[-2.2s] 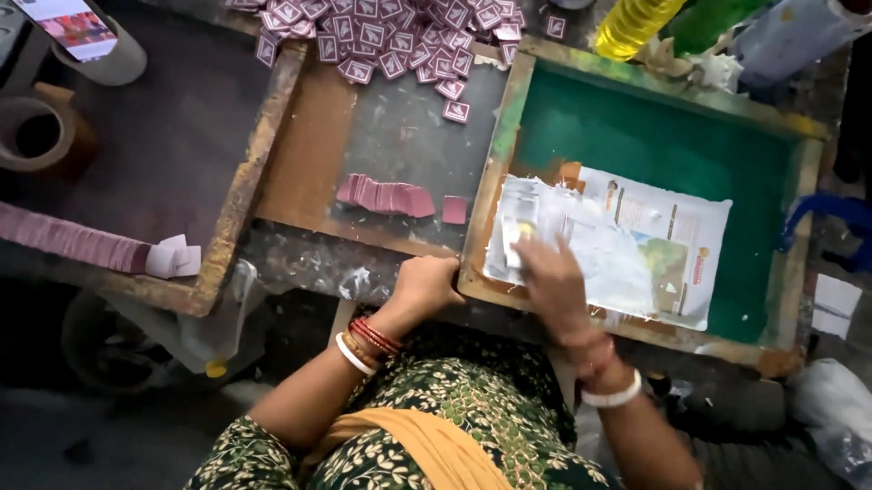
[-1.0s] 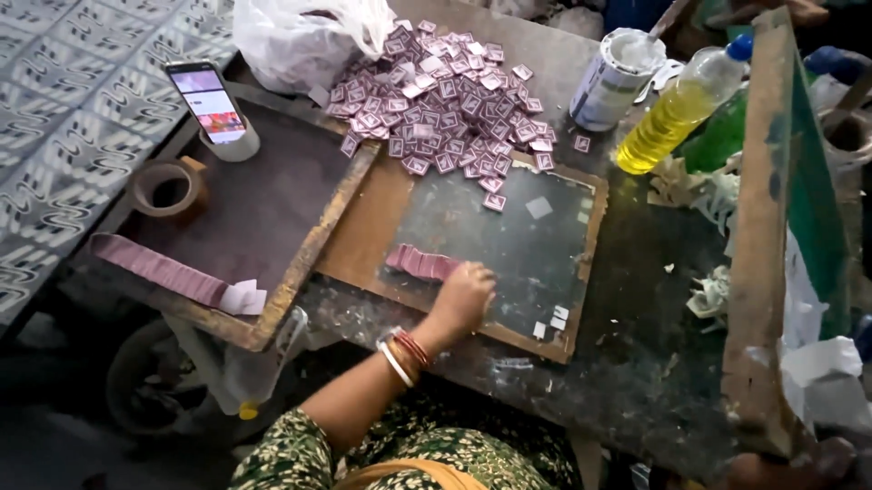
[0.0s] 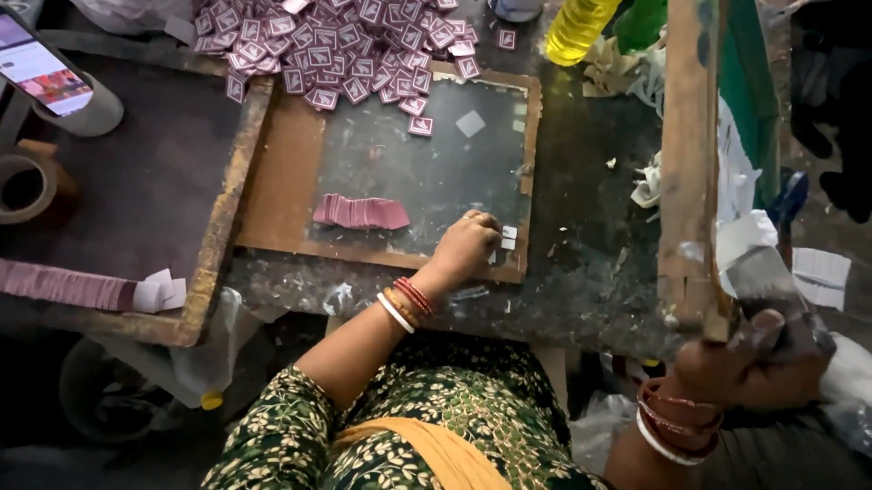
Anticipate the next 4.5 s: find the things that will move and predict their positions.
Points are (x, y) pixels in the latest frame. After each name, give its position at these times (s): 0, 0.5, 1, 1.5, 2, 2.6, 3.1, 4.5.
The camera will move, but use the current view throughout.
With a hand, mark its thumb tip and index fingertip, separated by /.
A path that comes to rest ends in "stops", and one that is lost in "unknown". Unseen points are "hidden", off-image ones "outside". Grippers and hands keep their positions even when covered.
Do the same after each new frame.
wooden printing screen with green mesh: (722, 157) (606, 198) (597, 202) (686, 141) (703, 147) (693, 159) (690, 163) (594, 196)
small ink-covered squeegee: (760, 269) (518, 270) (489, 277) (718, 262) (761, 282) (743, 287) (736, 281) (494, 281)
left hand: (493, 250)/(498, 245) (464, 296)/(434, 290) (446, 311)/(429, 294) (477, 227)/(473, 224) (412, 227)/(398, 219) (421, 255)/(421, 240) (483, 261)/(490, 252) (448, 312)/(437, 293)
right hand: (765, 321)/(779, 303) (527, 268)/(526, 250) (500, 299)/(485, 277) (713, 312)/(751, 312) (762, 341)/(811, 350) (743, 335)/(755, 333) (740, 327)/(749, 333) (502, 308)/(489, 285)

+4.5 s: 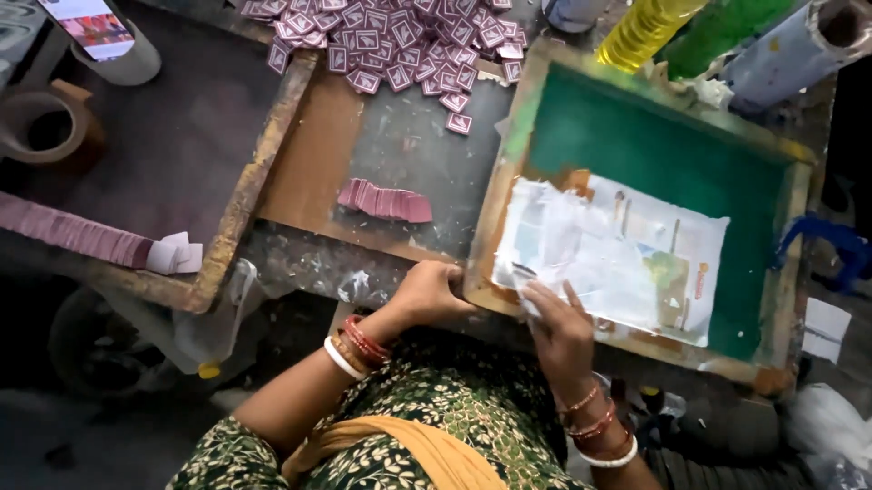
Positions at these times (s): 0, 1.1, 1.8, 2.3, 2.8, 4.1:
wooden printing screen with green mesh: (643, 215) (748, 177) (756, 179) (720, 168) (635, 208) (708, 175)
small ink-covered squeegee: (527, 289) (774, 316) (797, 312) (724, 290) (581, 276) (709, 296)
left hand: (476, 314)/(465, 294) (479, 259)/(488, 245) (513, 247)/(517, 242) (510, 284)/(514, 277) (469, 300)/(450, 278) (510, 225)/(502, 220)
right hand: (532, 317)/(522, 292) (775, 370)/(787, 364) (799, 360)/(812, 358) (729, 333)/(731, 325) (568, 276)/(577, 266) (696, 326)/(719, 312)

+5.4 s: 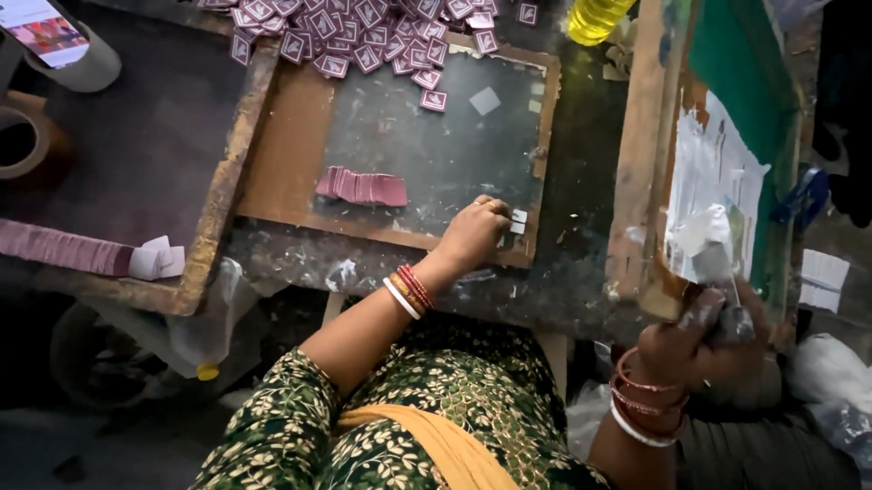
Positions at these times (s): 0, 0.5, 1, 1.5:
wooden printing screen with green mesh: (708, 150) (644, 164) (651, 189) (668, 187)
small ink-covered squeegee: (719, 269) (569, 270) (602, 286) (602, 286)
left hand: (499, 237)/(508, 231) (471, 262)/(472, 256) (462, 281)/(435, 268) (473, 276)/(441, 277)
right hand: (719, 294)/(736, 283) (580, 274)/(584, 257) (582, 307)/(605, 274) outside

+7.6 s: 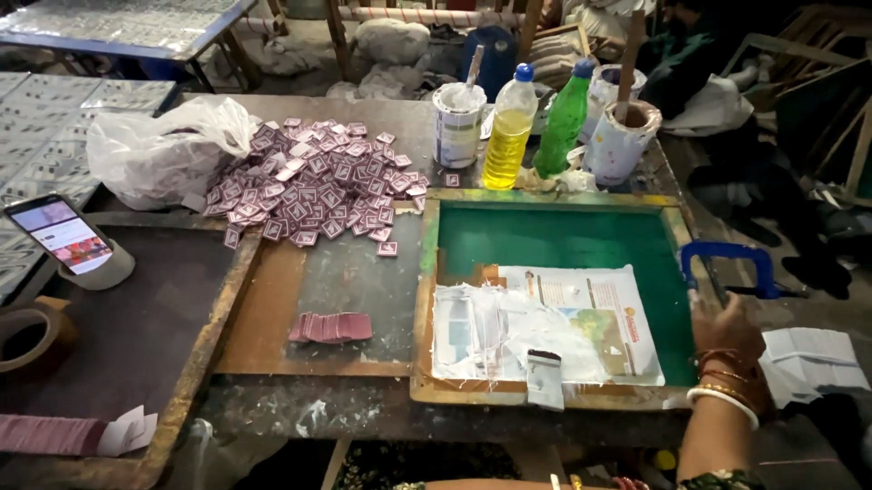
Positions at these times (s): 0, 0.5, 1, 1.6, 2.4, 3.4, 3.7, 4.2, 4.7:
wooden printing screen with green mesh: (556, 297) (556, 297) (556, 297) (556, 297) (550, 295) (575, 270) (565, 279) (543, 302) (536, 291)
small ink-covered squeegee: (545, 378) (545, 378) (545, 378) (545, 378) (512, 361) (557, 341) (532, 340) (439, 313) (470, 370)
right hand: (695, 293)/(730, 295) (677, 294)/(729, 282) (678, 299)/(729, 287) (685, 306)/(718, 294) (528, 376)/(518, 358) (563, 362)/(568, 352) (544, 366)/(550, 350) (460, 342)/(446, 328) (486, 387)/(485, 372)

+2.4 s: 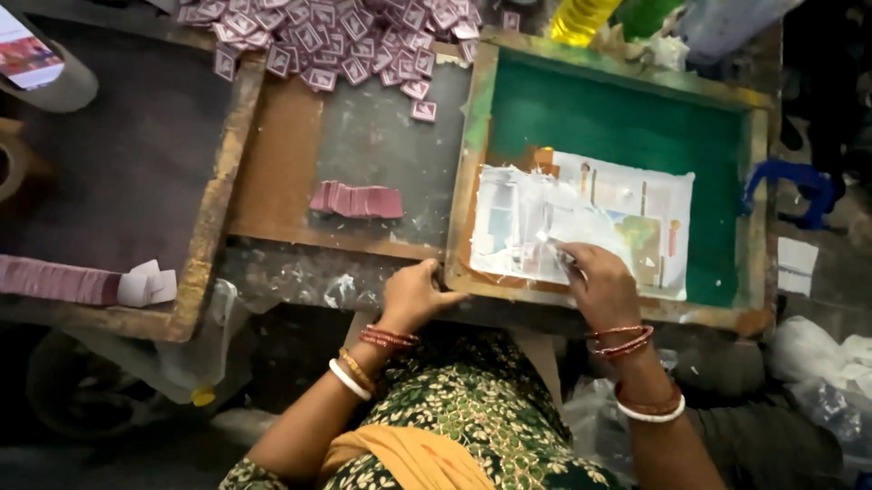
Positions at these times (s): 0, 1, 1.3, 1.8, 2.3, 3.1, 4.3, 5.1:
wooden printing screen with green mesh: (616, 180) (659, 153) (642, 163) (601, 184) (606, 175) (696, 162) (700, 165) (596, 180)
small ink-covered squeegee: (561, 255) (648, 258) (612, 250) (484, 187) (522, 265) (743, 268) (747, 267) (499, 196)
left hand: (468, 299)/(437, 282) (522, 354)/(528, 298) (493, 308)/(506, 288) (444, 300)/(425, 283) (467, 308)/(454, 287) (353, 171)/(335, 154) (476, 242)/(487, 236) (447, 297)/(423, 283)
right hand: (569, 267)/(562, 248) (640, 277)/(648, 267) (612, 276)/(623, 259) (497, 219)/(484, 201) (530, 280)/(533, 265) (741, 334)/(766, 322) (761, 311)/(783, 301) (504, 210)/(496, 196)

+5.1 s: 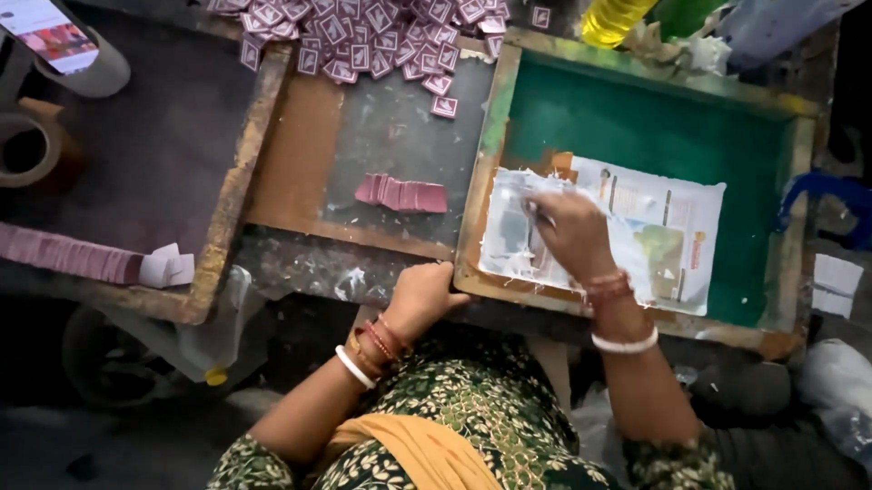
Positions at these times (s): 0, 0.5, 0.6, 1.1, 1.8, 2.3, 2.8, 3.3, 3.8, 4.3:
wooden printing screen with green mesh: (638, 191) (647, 187) (668, 169) (751, 151) (753, 165) (749, 166) (643, 190) (640, 188) (744, 150) (765, 155)
small ink-covered squeegee: (534, 204) (530, 275) (597, 280) (784, 286) (785, 289) (755, 288) (532, 199) (533, 273) (772, 284) (802, 295)
left hand: (470, 301)/(446, 285) (483, 313)/(463, 294) (504, 330)/(503, 304) (467, 147)/(459, 142) (499, 237)/(507, 227) (512, 261)/(518, 257) (467, 295)/(446, 280) (475, 304)/(454, 289) (504, 193)/(500, 188) (454, 205)/(447, 207)
right hand: (537, 217)/(529, 202) (540, 297)/(536, 283) (607, 296)/(610, 285) (799, 337)/(803, 337) (807, 336)/(819, 324) (761, 326)/(777, 313) (535, 212)/(532, 198) (539, 297)/(535, 279) (778, 337)/(802, 319) (805, 347)/(826, 339)

